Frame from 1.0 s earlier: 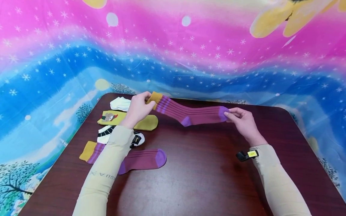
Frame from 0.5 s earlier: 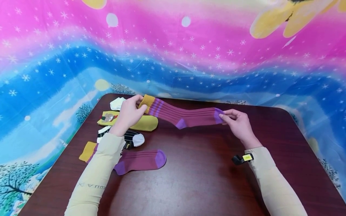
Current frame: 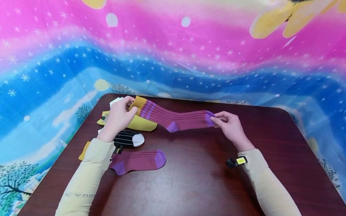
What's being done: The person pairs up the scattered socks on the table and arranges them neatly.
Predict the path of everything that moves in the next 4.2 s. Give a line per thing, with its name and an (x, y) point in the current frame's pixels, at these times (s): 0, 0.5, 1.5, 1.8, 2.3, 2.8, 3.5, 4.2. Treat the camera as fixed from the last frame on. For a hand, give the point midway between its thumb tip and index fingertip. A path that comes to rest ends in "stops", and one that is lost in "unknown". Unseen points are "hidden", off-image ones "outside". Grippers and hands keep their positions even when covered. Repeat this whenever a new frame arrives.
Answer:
purple sock with yellow cuff: (174, 120) (166, 123) (139, 140) (130, 145) (121, 155) (122, 159) stops
left hand: (136, 104) (126, 107) (97, 119) (88, 123) (82, 134) (81, 150) unknown
right hand: (214, 118) (206, 121) (182, 140) (174, 146) (165, 157) (163, 160) (161, 155) (160, 154)

